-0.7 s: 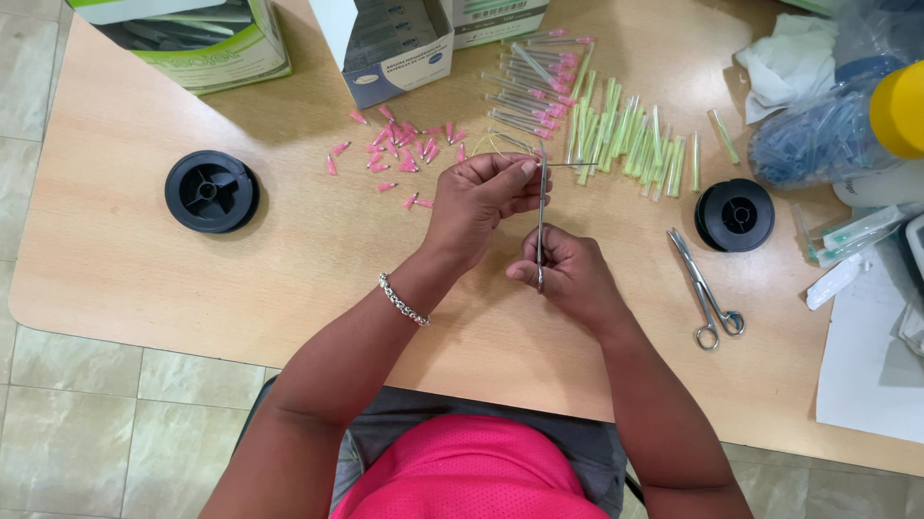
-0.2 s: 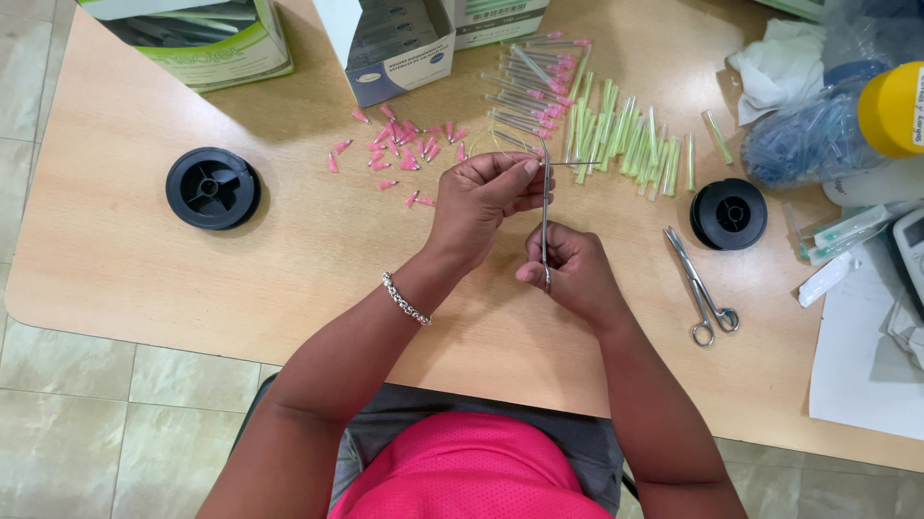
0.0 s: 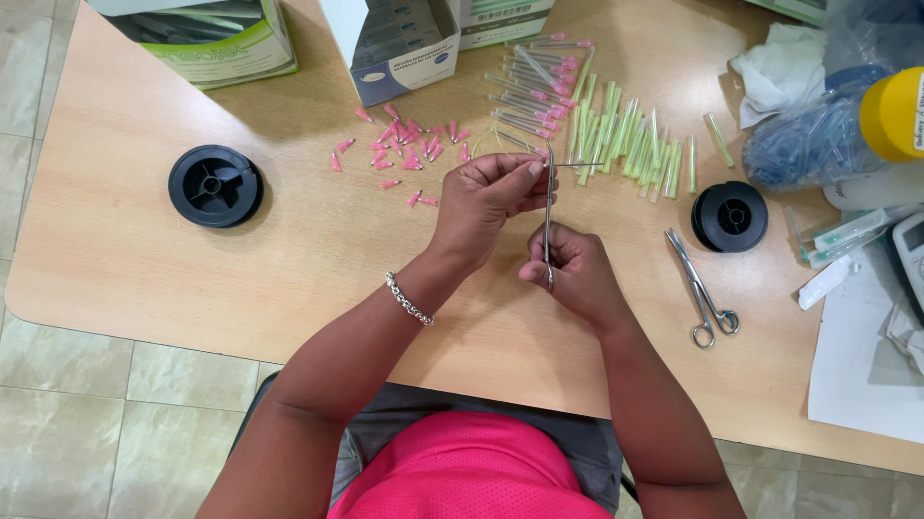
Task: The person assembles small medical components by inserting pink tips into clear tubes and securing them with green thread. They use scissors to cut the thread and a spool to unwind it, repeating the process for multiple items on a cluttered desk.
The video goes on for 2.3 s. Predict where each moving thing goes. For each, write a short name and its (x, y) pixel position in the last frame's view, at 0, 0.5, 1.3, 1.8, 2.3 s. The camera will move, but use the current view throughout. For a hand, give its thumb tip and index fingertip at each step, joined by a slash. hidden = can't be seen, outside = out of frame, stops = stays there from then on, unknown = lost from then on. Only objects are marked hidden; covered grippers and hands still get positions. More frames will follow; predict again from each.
right hand: (516, 267)/(534, 262) (515, 253)/(533, 263) (514, 254)/(536, 265) (520, 268)/(533, 284) (503, 255)/(526, 265)

